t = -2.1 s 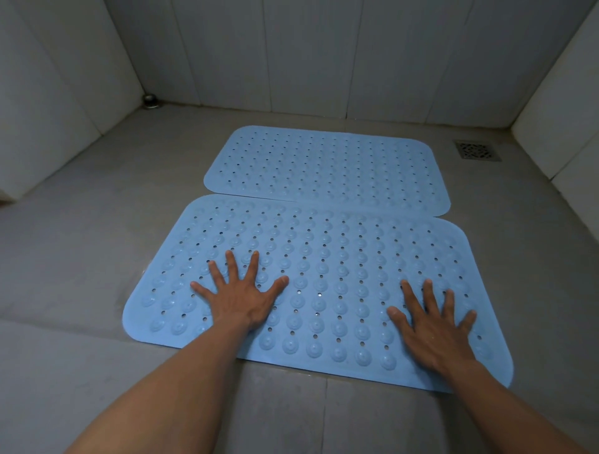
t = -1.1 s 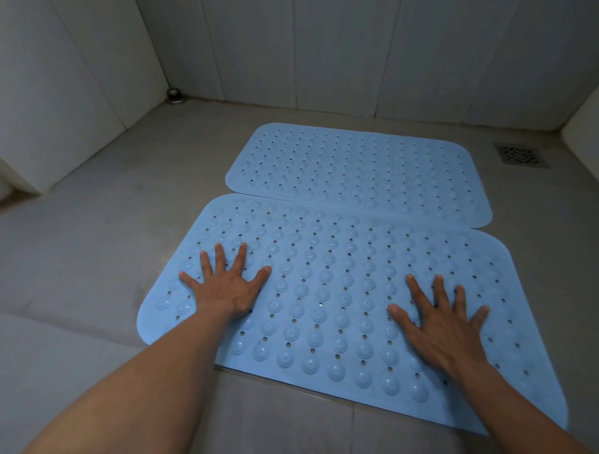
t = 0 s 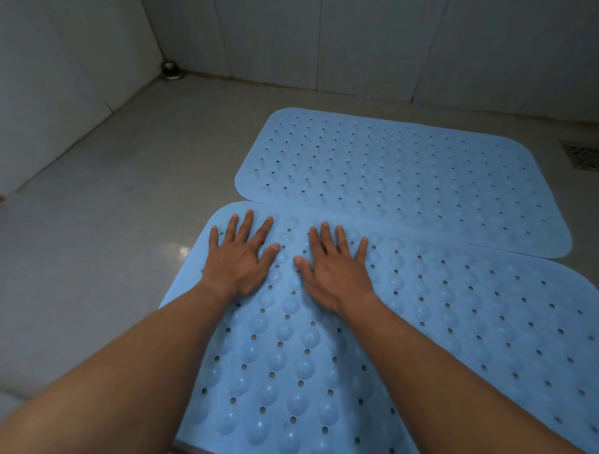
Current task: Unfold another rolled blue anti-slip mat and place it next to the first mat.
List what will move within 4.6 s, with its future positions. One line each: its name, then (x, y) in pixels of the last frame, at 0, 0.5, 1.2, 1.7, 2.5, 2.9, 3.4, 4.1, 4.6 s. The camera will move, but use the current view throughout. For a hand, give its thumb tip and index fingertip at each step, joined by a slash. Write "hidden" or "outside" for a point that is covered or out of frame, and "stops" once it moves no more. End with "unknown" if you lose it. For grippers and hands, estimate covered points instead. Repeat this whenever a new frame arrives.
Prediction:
left hand: (274, 244)/(268, 215) (276, 243)/(267, 212) (279, 240)/(269, 211) (445, 290)/(416, 250) (454, 293)/(421, 247) (443, 289)/(414, 248) (271, 330)/(261, 286) stops
right hand: (300, 255)/(315, 224) (298, 253)/(314, 223) (323, 256)/(337, 224) (481, 295)/(499, 265) (481, 294)/(500, 264) (482, 297)/(509, 264) (301, 341)/(327, 296) (293, 348)/(320, 306) (297, 344)/(321, 300)

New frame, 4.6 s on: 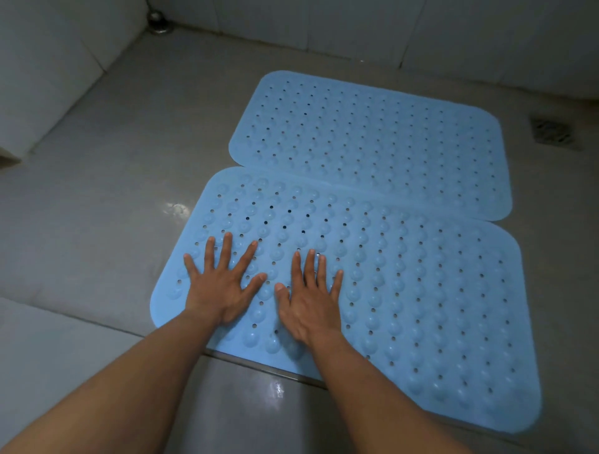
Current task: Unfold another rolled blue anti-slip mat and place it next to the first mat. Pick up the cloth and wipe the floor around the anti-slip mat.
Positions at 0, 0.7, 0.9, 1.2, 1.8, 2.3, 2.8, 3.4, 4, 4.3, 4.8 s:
left hand: (262, 273)/(251, 239) (420, 316)/(408, 277) (422, 318)/(405, 277) (420, 317)/(403, 277) (422, 317)/(407, 276) (426, 312)/(407, 274) (519, 217)/(499, 178) unknown
right hand: (281, 283)/(301, 251) (438, 326)/(456, 293) (439, 325)/(450, 294) (439, 324)/(449, 294) (442, 324)/(451, 293) (439, 324)/(448, 292) (553, 244)/(571, 208) unknown

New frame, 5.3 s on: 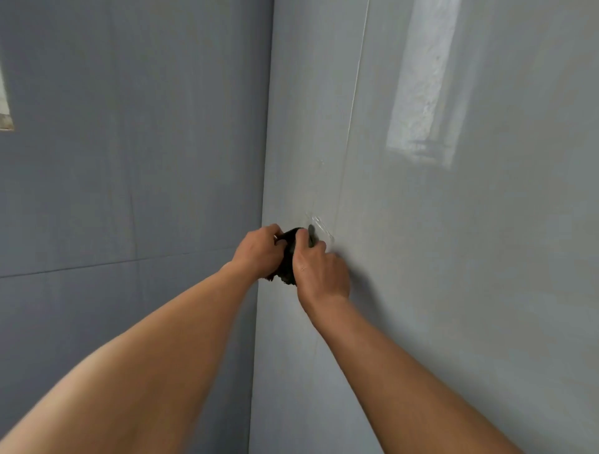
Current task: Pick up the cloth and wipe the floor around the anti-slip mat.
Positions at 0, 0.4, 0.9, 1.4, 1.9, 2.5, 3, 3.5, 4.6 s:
green striped cloth: (289, 255) (224, 278) outside outside outside outside outside outside outside
left hand: (281, 238)/(282, 242) (178, 241)/(188, 243) outside outside outside outside outside outside outside
right hand: (307, 269)/(308, 234) (269, 283)/(267, 282) outside outside outside outside outside outside outside

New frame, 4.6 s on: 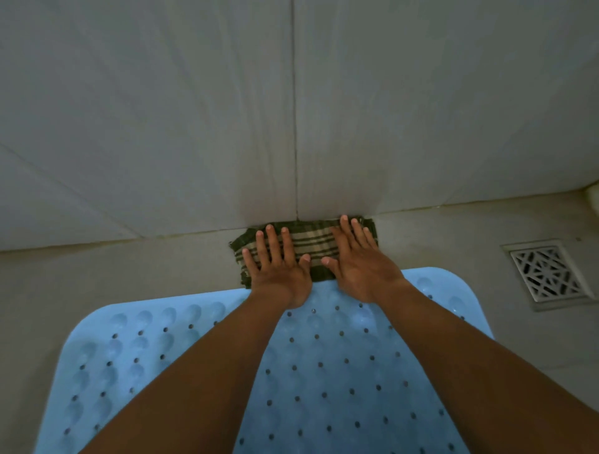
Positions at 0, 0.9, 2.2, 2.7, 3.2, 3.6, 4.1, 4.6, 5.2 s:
green striped cloth: (306, 250) (306, 250) (438, 254) (494, 288) (509, 303) (542, 327) (552, 337) (551, 334) (579, 369)
left hand: (304, 252)/(281, 227) (302, 253)/(279, 228) (433, 253)/(427, 221) (490, 287)/(496, 254) (509, 302)/(515, 267) (540, 329)/(520, 284) (553, 339)/(524, 295) (552, 338)/(524, 294) (592, 379)/(549, 336)
right hand: (324, 255)/(334, 222) (318, 255)/(328, 223) (454, 269)/(475, 246) (504, 317)/(537, 302) (514, 313)/(556, 318) (583, 356)/(585, 321) (585, 352)/(594, 313) (584, 352)/(584, 313) outside

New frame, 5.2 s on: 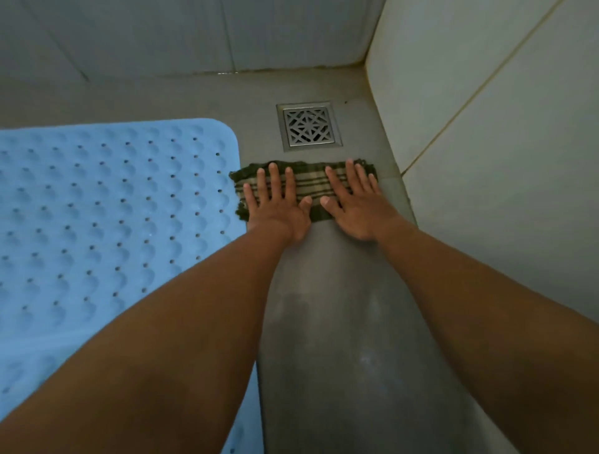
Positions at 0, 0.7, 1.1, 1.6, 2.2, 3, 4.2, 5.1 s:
green striped cloth: (305, 191) (305, 193) (324, 246) (329, 293) (328, 290) (350, 411) outside outside
left hand: (307, 194)/(286, 167) (310, 198)/(288, 168) (328, 253)/(304, 220) (338, 302)/(314, 263) (331, 298)/(314, 261) (353, 426)/(329, 378) outside outside
right hand: (324, 196)/(330, 167) (323, 198)/(327, 168) (342, 253)/(341, 220) (351, 299)/(351, 260) (351, 293)/(349, 258) (373, 419)/(367, 372) outside outside

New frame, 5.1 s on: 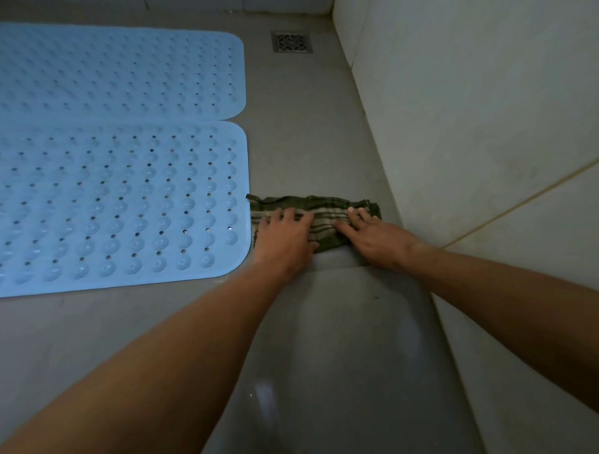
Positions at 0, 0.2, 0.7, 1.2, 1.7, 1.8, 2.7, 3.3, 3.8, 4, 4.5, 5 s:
green striped cloth: (314, 223) (313, 223) (308, 258) (298, 289) (264, 301) (245, 304) (149, 326) (75, 330) (76, 329) (79, 328) (43, 333) outside
left hand: (317, 241)/(308, 215) (300, 250)/(304, 231) (294, 271)/(296, 262) (299, 286)/(291, 278) (251, 315)/(253, 276) (232, 321)/(235, 281) (120, 353)/(135, 305) (31, 360)/(58, 308) (58, 342)/(65, 304) (51, 343)/(58, 302) (16, 345)/(18, 303) outside
right hand: (360, 231)/(336, 215) (359, 231)/(335, 219) (353, 273)/(340, 268) (329, 300)/(329, 273) (289, 310)/(292, 268) (268, 317)/(273, 271) (172, 344)/(163, 300) (97, 345)/(94, 303) (83, 339)/(86, 300) (84, 338)/(85, 300) (40, 348)/(44, 303) outside

